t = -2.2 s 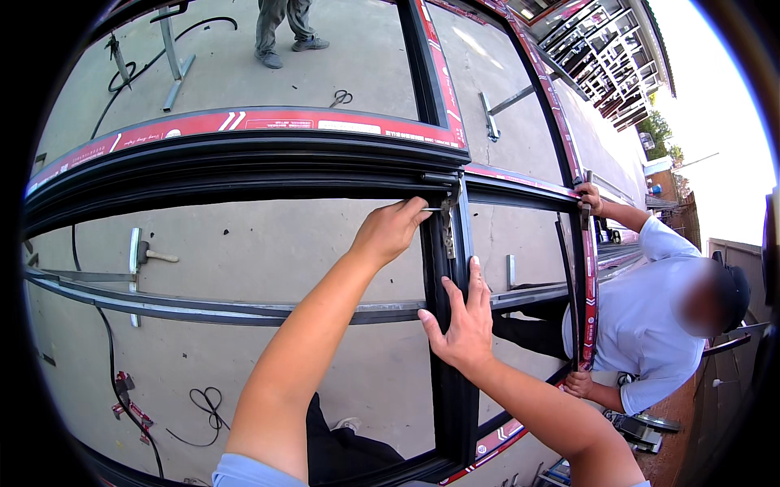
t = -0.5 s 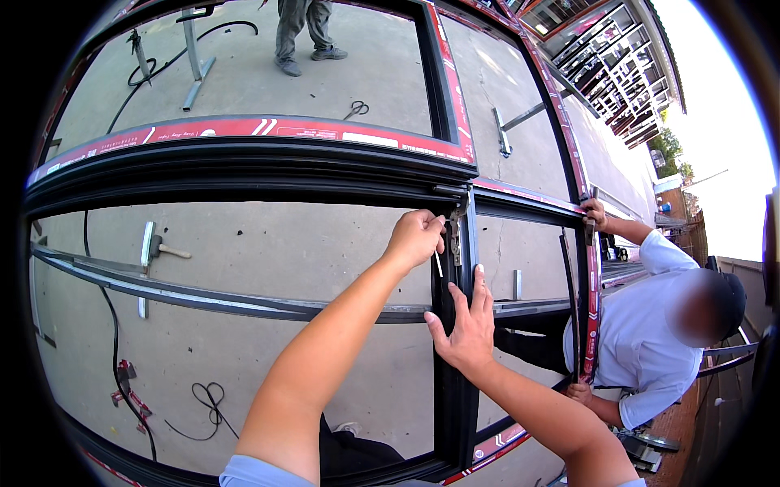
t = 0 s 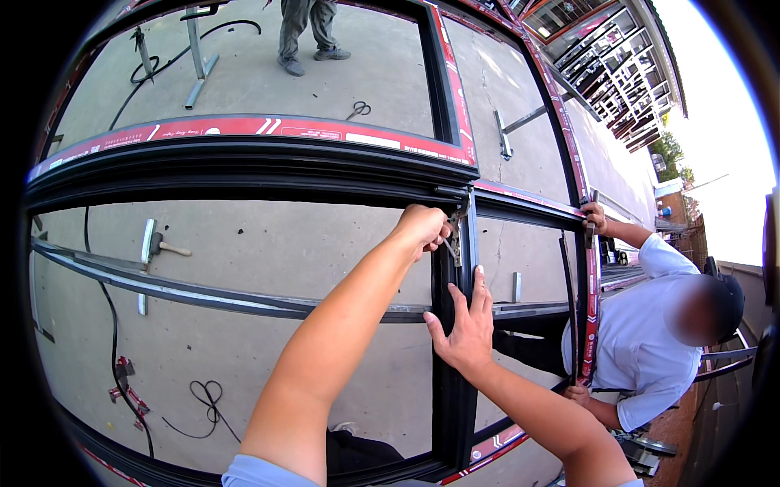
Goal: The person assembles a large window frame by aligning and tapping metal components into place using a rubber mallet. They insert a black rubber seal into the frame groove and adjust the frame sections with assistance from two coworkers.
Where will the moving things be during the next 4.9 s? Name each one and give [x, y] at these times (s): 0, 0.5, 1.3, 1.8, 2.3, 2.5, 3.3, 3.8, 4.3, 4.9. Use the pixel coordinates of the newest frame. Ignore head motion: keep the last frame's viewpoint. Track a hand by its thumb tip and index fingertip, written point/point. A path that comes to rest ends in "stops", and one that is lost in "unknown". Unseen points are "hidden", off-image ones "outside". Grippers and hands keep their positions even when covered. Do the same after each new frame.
small metal hex key: [450, 247] [452, 232] [455, 217] [452, 240] [446, 241] [444, 232] [436, 220] [439, 220] [441, 227] [379, 180]
left hand: [444, 221]/[449, 228] [445, 221]/[450, 227] [450, 217]/[439, 228] [438, 223]/[449, 232] [433, 203]/[445, 225] [433, 209]/[438, 236] [436, 214]/[426, 224] [431, 206]/[441, 230] [431, 211]/[438, 217] [417, 212]/[392, 224]

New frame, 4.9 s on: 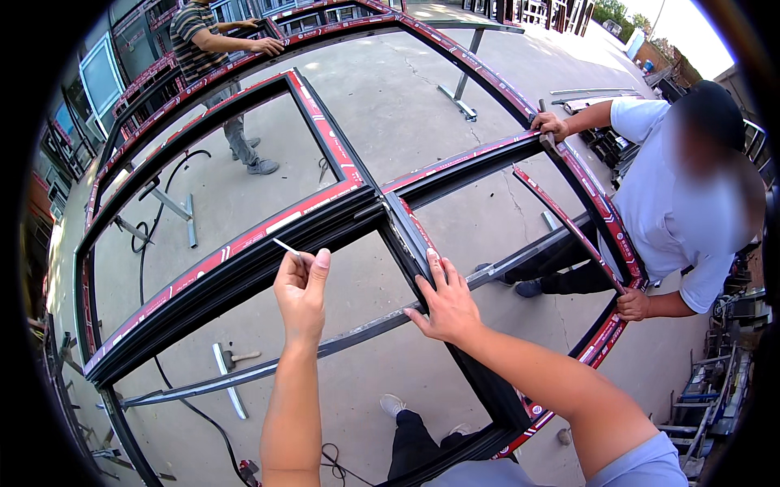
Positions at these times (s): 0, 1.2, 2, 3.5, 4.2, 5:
small metal hex key: [288, 248] [259, 252] [245, 285] hidden outside hidden
red-taped window sash with handle: [207, 189] [194, 205] [149, 174] [223, 421] [254, 420] [238, 472]
left hand: [322, 251]/[316, 267] [291, 255]/[250, 251] [259, 249]/[237, 260] outside outside unknown
right hand: [410, 311]/[422, 276] [289, 115]/[301, 129] [292, 61]/[323, 43] [565, 408]/[528, 286] [428, 478]/[425, 445] outside

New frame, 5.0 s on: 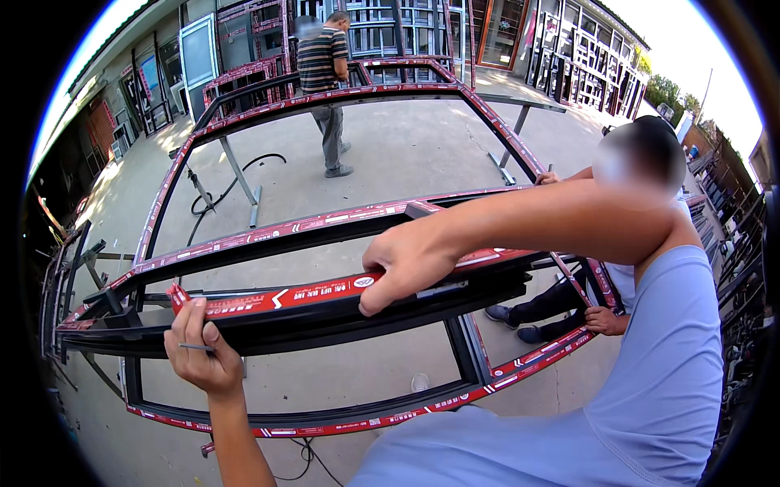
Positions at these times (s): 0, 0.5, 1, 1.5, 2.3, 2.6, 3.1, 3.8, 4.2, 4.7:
small metal hex key: [195, 347] [152, 115] [288, 427] [311, 409] [504, 312] [490, 269] [477, 262] stops
red-taped window sash with handle: [286, 280] [271, 184] [291, 322] [291, 321] [321, 299] [313, 305] [320, 309] [320, 313] stops
left hand: [207, 322]/[199, 298] [179, 108]/[170, 120] [291, 418]/[289, 417] [316, 411]/[312, 415] [447, 368]/[439, 345] [433, 387]/[420, 389] [434, 390]/[424, 393] [428, 394]/[421, 398] [428, 392]/[421, 396] [431, 385]/[424, 391]
right hand: [368, 311]/[387, 281] [310, 87]/[319, 85] [398, 411]/[401, 378] [381, 403]/[390, 389] [501, 315]/[489, 312] [486, 276]/[487, 261] [479, 265]/[478, 259] stops

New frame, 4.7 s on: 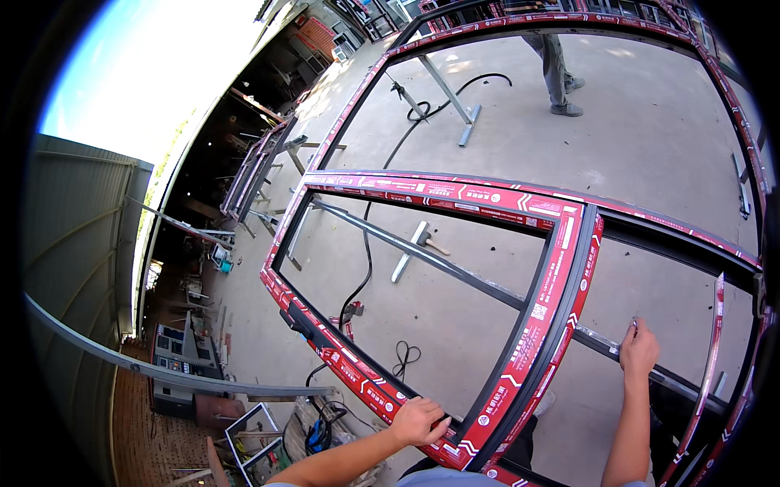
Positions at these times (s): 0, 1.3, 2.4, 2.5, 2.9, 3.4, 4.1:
small metal hex key: [635, 323] [580, 475] [606, 466] [610, 464] [615, 467] [618, 466] hidden
red-taped window sash with handle: [408, 292] [419, 303] [371, 302] [369, 306] [369, 301] [359, 295] [353, 292]
left hand: [448, 420]/[438, 420] [421, 391]/[408, 386] [402, 368]/[391, 368] [402, 370]/[391, 371] [407, 371]/[398, 370] [406, 366]/[395, 369] [395, 366]/[391, 357]
right hand: [634, 326]/[636, 322] [576, 479]/[582, 475] [601, 472]/[611, 464] [605, 471]/[615, 463] [610, 471]/[619, 462] [616, 465]/[624, 457] [609, 460]/[621, 458]

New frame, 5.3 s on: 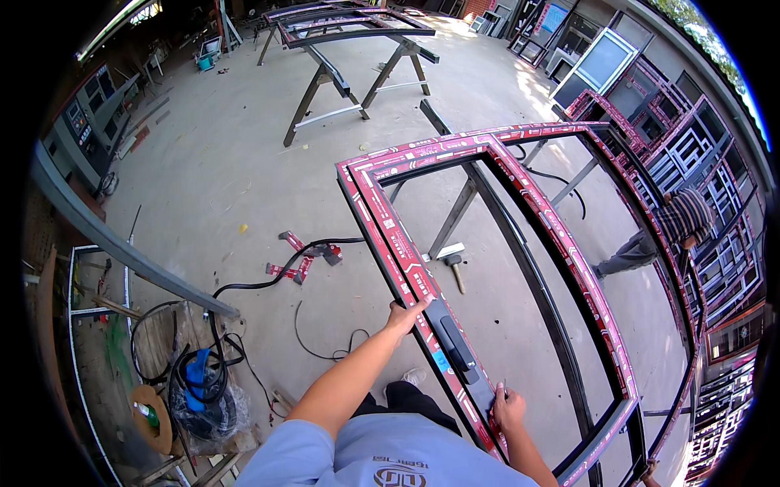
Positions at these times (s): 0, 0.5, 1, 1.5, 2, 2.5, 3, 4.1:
red-taped window sash with handle: [506, 292] [498, 278] [496, 275] [493, 274] [503, 288] [513, 293] [512, 292] [501, 281]
left hand: [430, 300]/[404, 304] [431, 303]/[406, 306] [425, 303]/[417, 305] [382, 300]/[422, 312] [385, 294]/[418, 301] [388, 283]/[398, 291] [409, 298]/[405, 300] [436, 282]/[429, 272]

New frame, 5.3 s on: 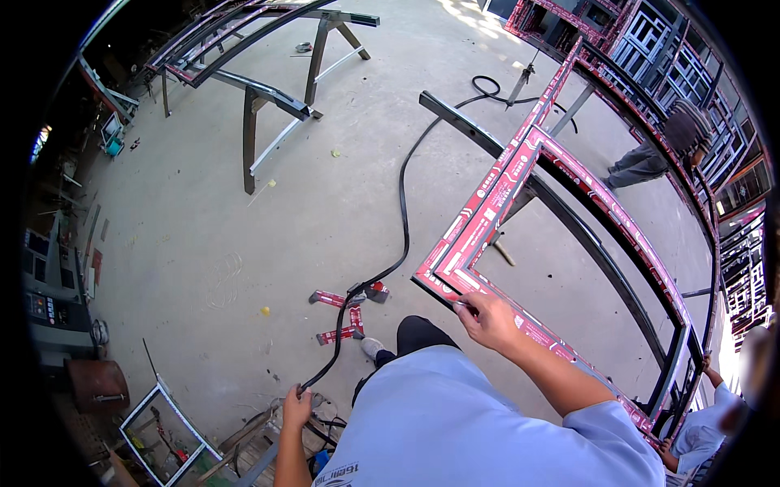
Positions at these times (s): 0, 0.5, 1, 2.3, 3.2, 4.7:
small metal hex key: [462, 304] [312, 223] [319, 115] [510, 218] [504, 212] [511, 208]
long black cable: [384, 274] [408, 160] stops
left hand: [309, 390]/[299, 384] [290, 236]/[300, 233] [322, 106]/[330, 114] [535, 118]/[545, 116] [548, 127]/[548, 127] [549, 125]/[545, 124]
right hand: [459, 309]/[460, 305] [316, 228]/[312, 220] [322, 118]/[321, 116] [506, 215]/[505, 217] [499, 210]/[500, 212] [501, 206]/[503, 209]

